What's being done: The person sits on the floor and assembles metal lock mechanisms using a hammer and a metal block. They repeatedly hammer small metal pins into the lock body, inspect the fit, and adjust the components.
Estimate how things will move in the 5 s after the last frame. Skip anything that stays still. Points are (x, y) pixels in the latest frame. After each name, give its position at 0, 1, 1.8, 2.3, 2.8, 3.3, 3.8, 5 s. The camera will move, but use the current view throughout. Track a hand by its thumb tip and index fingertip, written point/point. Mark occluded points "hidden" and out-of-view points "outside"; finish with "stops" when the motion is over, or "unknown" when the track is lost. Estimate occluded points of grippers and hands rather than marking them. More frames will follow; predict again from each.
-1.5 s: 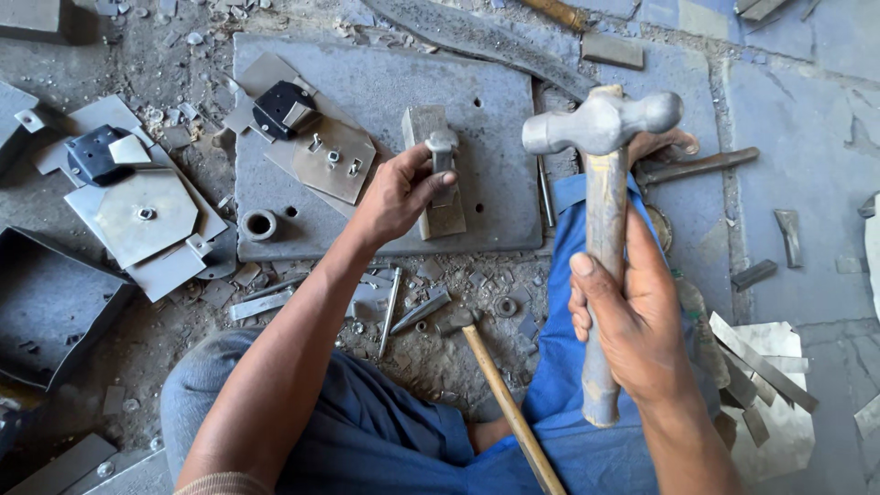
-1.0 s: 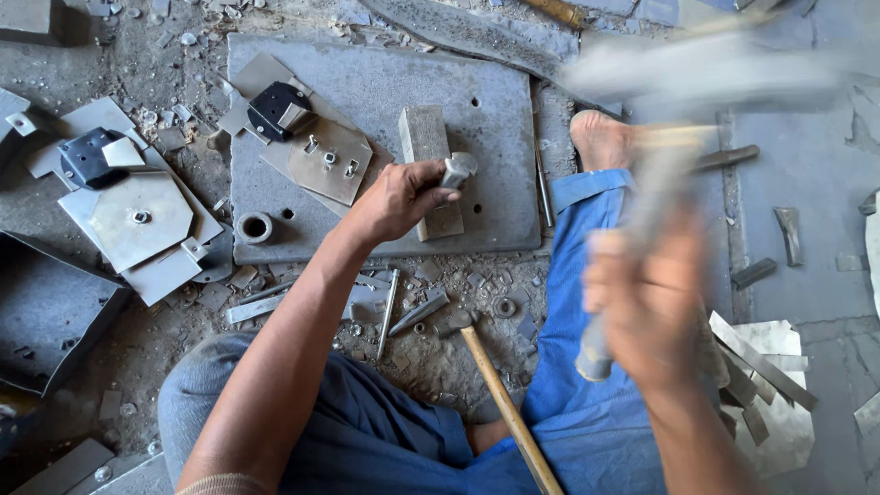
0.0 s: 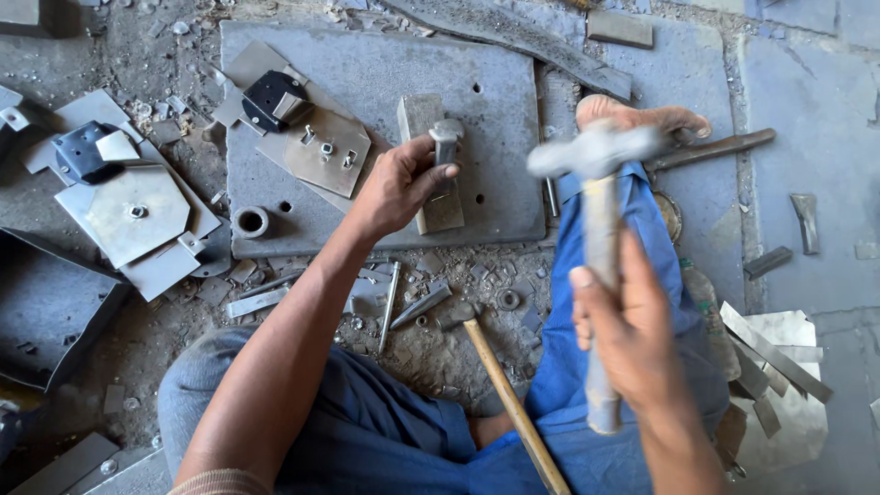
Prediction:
large ball-peen hammer with grey handle: (601, 258) (510, 251) (538, 350) (526, 367) stops
small hammer with yellow wooden handle: (507, 393) (507, 393) (507, 393) (507, 393) (507, 393) (507, 393) (507, 393) (525, 333)
short steel chisel: (444, 151) (362, 261) (386, 281) stops
small flat metal strip: (438, 196) (438, 196) (433, 192) (489, 204) (496, 226) (485, 219) (476, 207) (449, 179)
left hand: (453, 172)/(452, 154) (383, 264)/(386, 254) (437, 200)/(433, 180) (472, 206)/(479, 210) (476, 226)/(485, 232) (477, 221)/(472, 232) (470, 213)/(462, 221) (426, 177)/(379, 174)
right hand: (579, 276)/(605, 211) (488, 264)/(511, 211) (525, 328)/(520, 312) (486, 247)/(492, 228) (501, 249)/(499, 247) (482, 239)/(482, 242) (473, 230)/(472, 235) (493, 325)/(507, 275)

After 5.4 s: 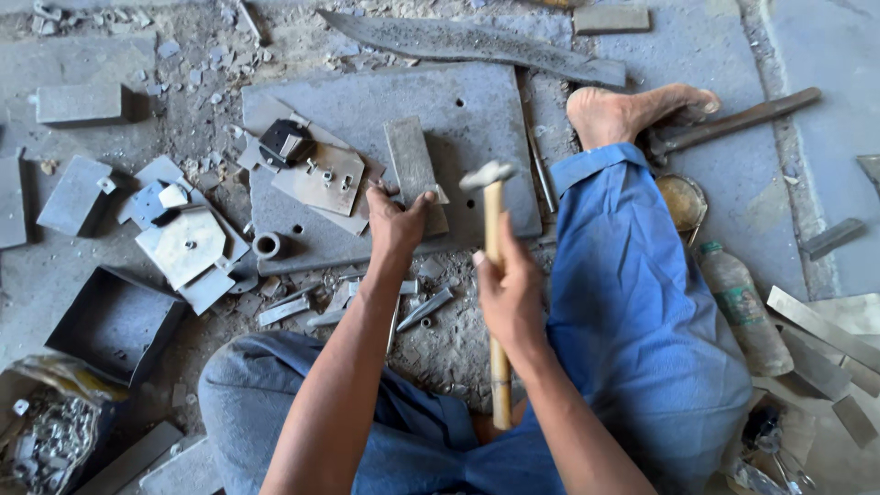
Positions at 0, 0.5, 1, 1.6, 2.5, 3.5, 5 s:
small hammer with yellow wooden handle: (496, 282) (502, 282) (495, 305) (493, 318) (493, 318) (493, 318) (471, 290)
small flat metal strip: (437, 195) (429, 191) (423, 186) (493, 238) (513, 248) (404, 205) (414, 196)
left hand: (430, 190)/(392, 187) (427, 190)/(389, 186) (429, 198)/(418, 175) (493, 244)/(491, 233) (505, 250)/(503, 253) (407, 200)/(399, 187) (418, 202)/(417, 196)
right hand: (481, 257)/(507, 213) (476, 251)/(477, 217) (479, 267)/(479, 252) (496, 249)/(489, 236) (517, 258)/(515, 258) (475, 318)/(492, 279) (494, 275)/(507, 231)

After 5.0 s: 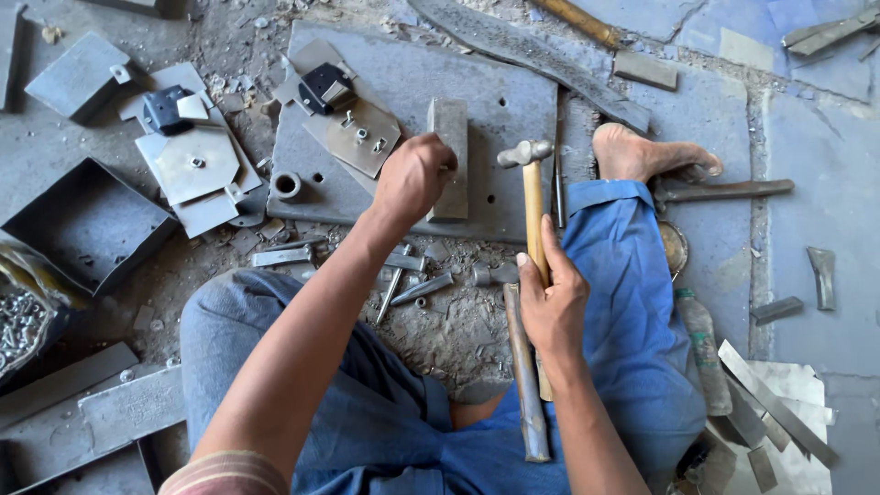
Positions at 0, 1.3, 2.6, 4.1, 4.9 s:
small hammer with yellow wooden handle: (536, 254) (445, 160) stops
small flat metal strip: (448, 168) hidden (482, 184) (403, 169) (386, 140)
octagonal slotted lock plate with bent tab: (362, 135) (373, 134) (380, 137) (383, 136) (364, 106)
left hand: (451, 174)/(450, 168) (384, 150)/(338, 126) (381, 156)/(340, 126) (389, 149)/(343, 130) (371, 129)/(348, 104)
right hand: (524, 255)/(548, 217) (495, 225)/(525, 193) (479, 185)/(487, 181) (397, 162)/(398, 159) (382, 153)/(394, 141)

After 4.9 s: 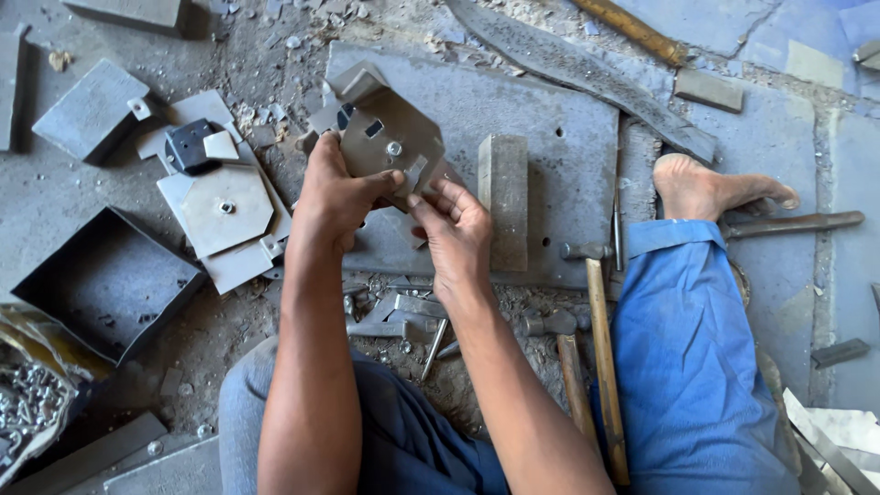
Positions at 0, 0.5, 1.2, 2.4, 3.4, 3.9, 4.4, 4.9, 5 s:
small flat metal strip: (417, 186) (507, 176) (520, 163) (533, 170) (516, 169) (510, 157) hidden hidden hidden
octagonal slotted lock plate with bent tab: (392, 147) (475, 144) (484, 143) (499, 153) (485, 148) (482, 137) (443, 116) (384, 136) (392, 130)
left hand: (401, 174)/(371, 142) (482, 174)/(456, 134) (494, 171)/(473, 135) (495, 179)/(493, 161) (496, 188)/(465, 140) (480, 181)/(472, 163) (445, 179)/(444, 154) (357, 160)/(358, 158) (386, 171)/(385, 147)
right hand: (414, 201)/(424, 184) (505, 191)/(513, 174) (541, 196)/(527, 177) (546, 206)/(539, 185) (535, 196)/(527, 177) (515, 195)/(508, 171) (566, 222)/(561, 197) (830, 452)/(829, 444) (795, 426)/(796, 417)

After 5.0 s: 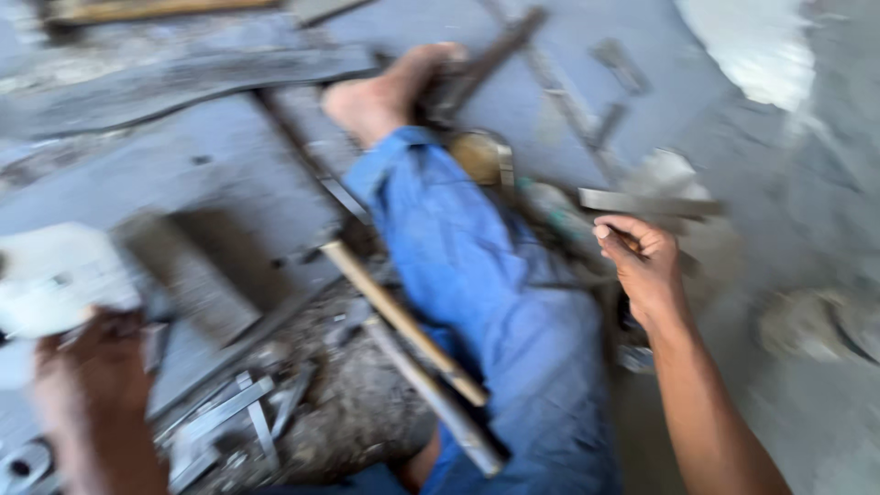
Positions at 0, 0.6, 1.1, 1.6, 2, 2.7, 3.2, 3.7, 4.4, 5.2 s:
octagonal slotted lock plate with bent tab: (58, 279) outside outside outside outside outside outside outside (154, 269) (13, 289)
left hand: (95, 318)/(69, 299) outside outside outside outside outside outside outside (142, 312)/(134, 287) (17, 335)/outside
right hand: (597, 232)/(596, 222) (351, 290)/(347, 271) (320, 328)/(321, 320) (302, 352)/(299, 342) (160, 423)/(163, 408) outside outside (156, 286)/(148, 282) (200, 249)/(189, 241) (182, 297)/(187, 290)

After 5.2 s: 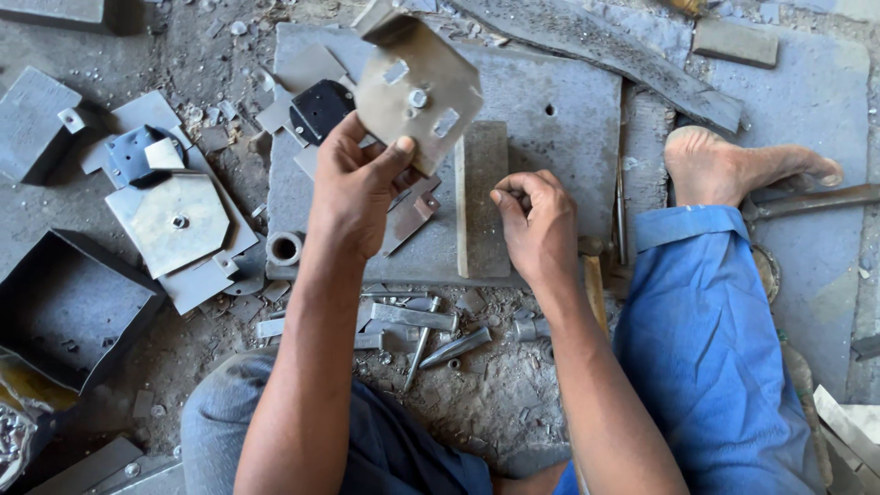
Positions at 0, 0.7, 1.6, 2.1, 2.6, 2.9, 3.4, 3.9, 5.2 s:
small flat metal strip: hidden hidden hidden (499, 141) (495, 172) (487, 184) (482, 180) stops
octagonal slotted lock plate with bent tab: (417, 98) (457, 112) (475, 123) (477, 115) (347, 102) (362, 126) stops
left hand: (409, 139)/(402, 109) (444, 150)/(439, 119) (462, 158)/(458, 130) (455, 148)/(454, 138) (335, 130)/(319, 107) (335, 142)/(304, 119) (294, 131)/(262, 117) (335, 272)/(339, 263) (307, 20)/(307, 18)
right hand: (495, 193)/(499, 189) (507, 178)/(509, 167) (516, 163)/(504, 157) (516, 160)/(506, 154) (511, 172)/(514, 162) (500, 183)/(504, 172) (494, 180)/(498, 170) (489, 185)/(493, 176) (491, 178)/(494, 169)

